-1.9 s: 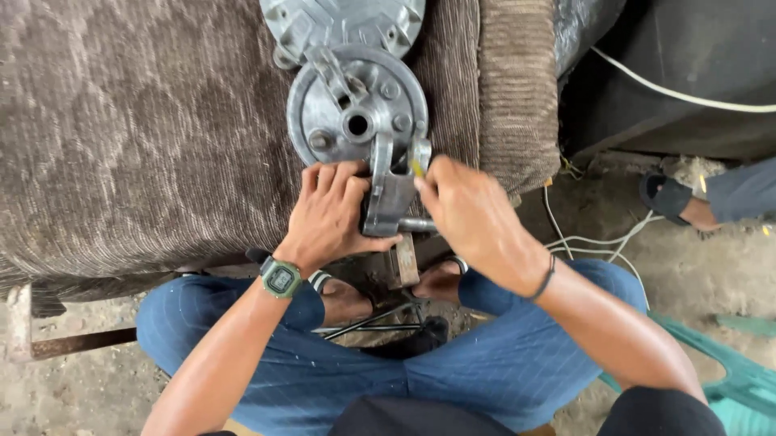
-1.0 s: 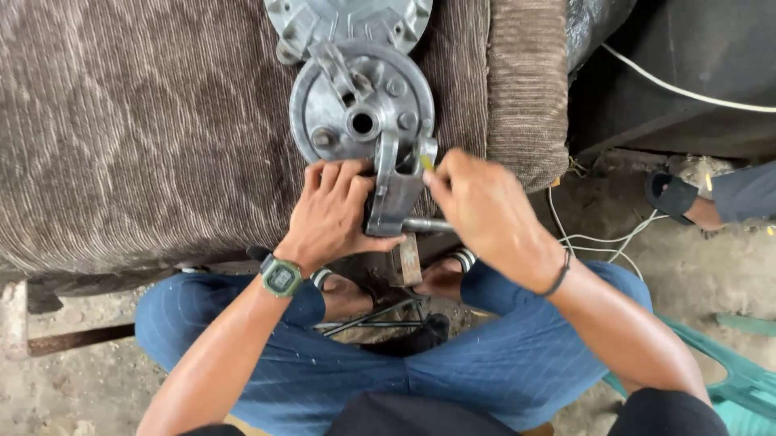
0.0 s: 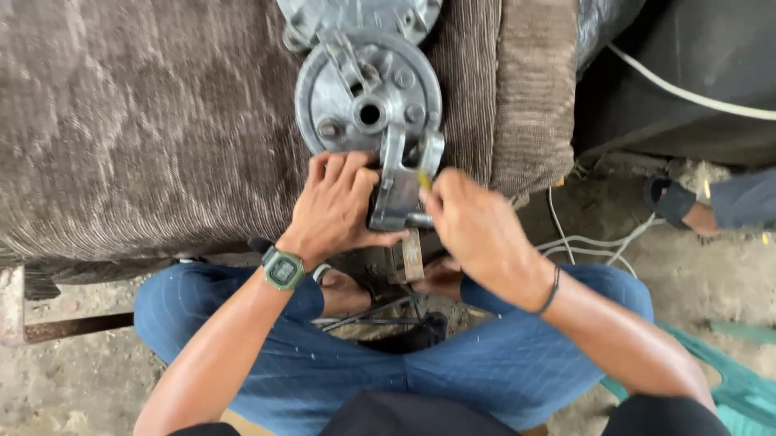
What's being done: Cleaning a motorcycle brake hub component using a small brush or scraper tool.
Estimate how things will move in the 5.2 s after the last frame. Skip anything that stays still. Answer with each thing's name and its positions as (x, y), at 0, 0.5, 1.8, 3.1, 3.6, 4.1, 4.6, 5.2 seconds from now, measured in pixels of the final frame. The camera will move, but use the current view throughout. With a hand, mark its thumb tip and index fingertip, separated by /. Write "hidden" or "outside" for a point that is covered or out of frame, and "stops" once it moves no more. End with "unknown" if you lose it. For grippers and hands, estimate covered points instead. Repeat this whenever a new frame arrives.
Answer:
yellow-handled small brush: (427, 183) (430, 168) (503, 149) (492, 138) (502, 130) (491, 127) (491, 155) (463, 193)
left hand: (407, 232)/(372, 180) (406, 231)/(372, 180) (405, 231)/(374, 178) (408, 224)/(374, 160) (398, 231)/(374, 171) (398, 233)/(372, 173) (402, 229)/(374, 181) (339, 91)/(309, 45)
right hand: (423, 194)/(445, 197) (424, 189)/(445, 191) (430, 188)/(460, 177) (430, 165)/(460, 162) (437, 172)/(460, 161) (423, 177)/(455, 160) (433, 184)/(472, 172) (404, 234)/(446, 192)

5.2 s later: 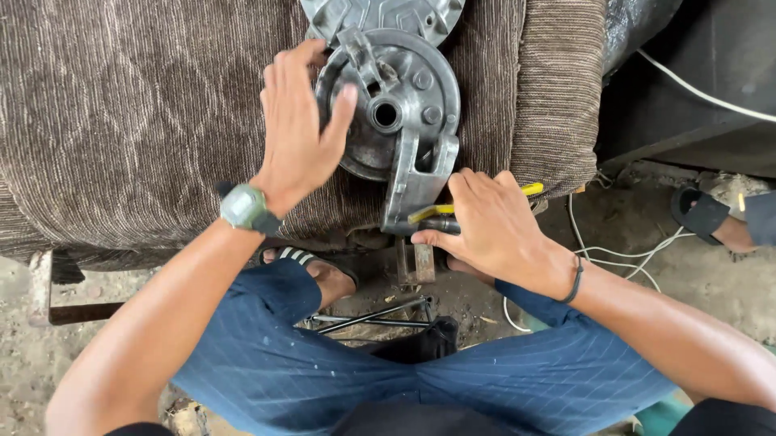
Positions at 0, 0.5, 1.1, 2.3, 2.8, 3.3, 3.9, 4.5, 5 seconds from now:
yellow-handled small brush: (475, 202) (459, 220) (462, 213) (500, 178) (504, 189) (505, 179) (499, 197) (484, 189) (466, 204)
forked metal bracket with shaft: (416, 190) (408, 195) (400, 188) (416, 192) (419, 186) stops
round metal brake hub plate: (387, 102) (394, 103) (402, 101) stops
left hand: (356, 94)/(328, 48) (375, 45)/(380, 15) (399, 35)/(410, 10) (392, 237)/(401, 133) (396, 236)/(397, 135) (401, 237)/(395, 133) (392, 239)/(396, 136) (401, 242)/(401, 133) (373, 115)/(335, 49)
right hand: (413, 242)/(459, 201) (421, 239)/(434, 214) (428, 219)/(425, 207) (454, 180)/(468, 171) (449, 198)/(467, 191) (446, 191)/(471, 190) (447, 201)/(465, 199) (443, 193)/(465, 170) (418, 221)/(448, 190)

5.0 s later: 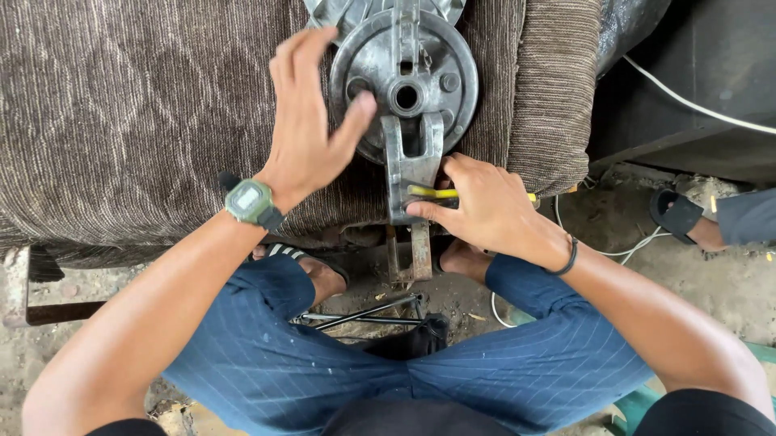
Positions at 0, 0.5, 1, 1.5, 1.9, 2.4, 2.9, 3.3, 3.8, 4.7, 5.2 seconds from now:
yellow-handled small brush: (461, 194) (458, 186) (469, 190) (469, 188) (482, 184) (511, 157) (510, 171) (498, 204) (505, 188) (509, 176) (508, 178)
forked metal bracket with shaft: (413, 174) (417, 174) (423, 178) (419, 175) (424, 171) (426, 179) (423, 182) (424, 185) (423, 182) (427, 163) (429, 162)
round metal brake hub plate: (404, 84) (413, 83) (422, 87) (419, 86) stops
left hand: (371, 103)/(334, 34) (359, 60)/(329, 25) (367, 58)/(355, 26) (370, 82)/(359, 41) (409, 209)/(385, 93) (426, 226)/(419, 122) (417, 224)/(417, 144) (416, 231)/(423, 146) (407, 224)/(420, 150) (414, 203)/(430, 141) (409, 203)/(430, 121)
right hand: (413, 211)/(442, 181) (420, 210)/(443, 187) (429, 206)/(466, 203) (425, 205)/(462, 191) (431, 205)/(465, 179) (470, 164)/(479, 158) (462, 178)/(475, 173) (454, 199)/(469, 196) (455, 195)/(468, 190) (459, 182)/(471, 176) (461, 175)/(474, 175)

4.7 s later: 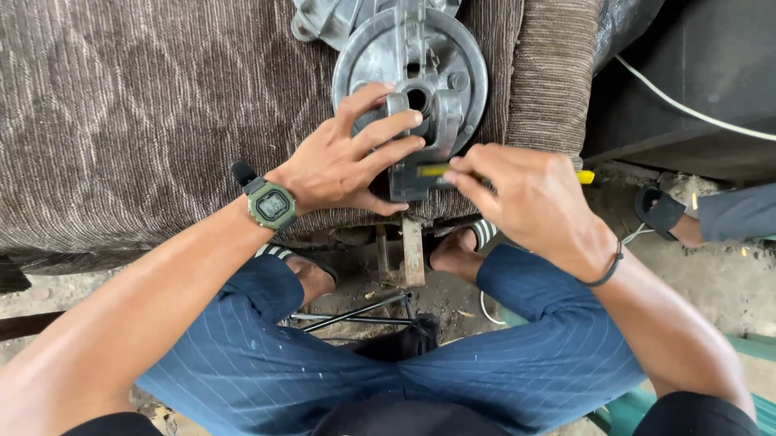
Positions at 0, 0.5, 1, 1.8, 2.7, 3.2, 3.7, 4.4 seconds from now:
yellow-handled small brush: (503, 173) (503, 175) (499, 173) (491, 183) (487, 194) (476, 206) (476, 212) (491, 195)
forked metal bracket with shaft: (420, 160) (421, 159) (416, 168) (409, 179) (407, 183) stops
left hand: (405, 200)/(422, 137) (401, 200)/(423, 116) (393, 207)/(413, 133) (390, 223)/(406, 141) (380, 229)/(411, 145) stops
right hand: (453, 180)/(465, 174) (454, 172)/(468, 172) (454, 173)/(466, 171) (447, 229)/(444, 194) (446, 202)/(448, 187) (446, 242)/(433, 198) (448, 245)/(432, 198) (446, 226)/(442, 194)

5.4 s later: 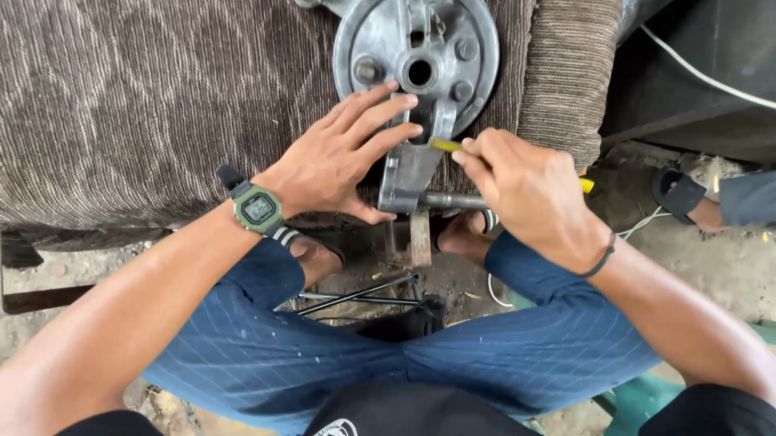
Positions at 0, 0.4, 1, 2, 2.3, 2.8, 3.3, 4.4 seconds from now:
yellow-handled small brush: (509, 165) (480, 205) (508, 168) (506, 171) (510, 171) (510, 168) (508, 167) (504, 177)
right hand: (440, 231)/(451, 162) (454, 227)/(434, 187) (457, 188)/(462, 168) (458, 184)/(459, 164) (434, 238)/(438, 157) (440, 232)/(446, 161) (444, 225)/(449, 163) (455, 215)/(445, 179)

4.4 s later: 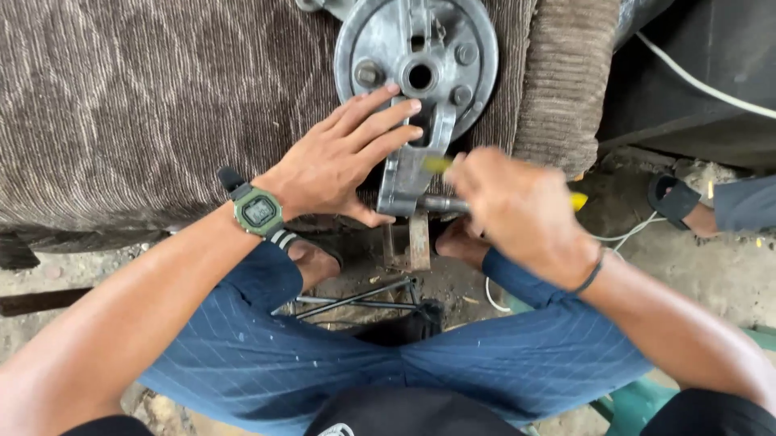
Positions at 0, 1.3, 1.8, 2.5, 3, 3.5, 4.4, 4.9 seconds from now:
yellow-handled small brush: (504, 182) (504, 181) (505, 177) (494, 189) (481, 203) (484, 198) (520, 141) (541, 67)
right hand: (455, 219)/(445, 183) (451, 236)/(448, 184) (451, 240)/(446, 180) (446, 229)/(444, 175) (452, 234)/(437, 191) (450, 236)/(438, 185) (459, 139)/(482, 143) (449, 115)/(486, 108)

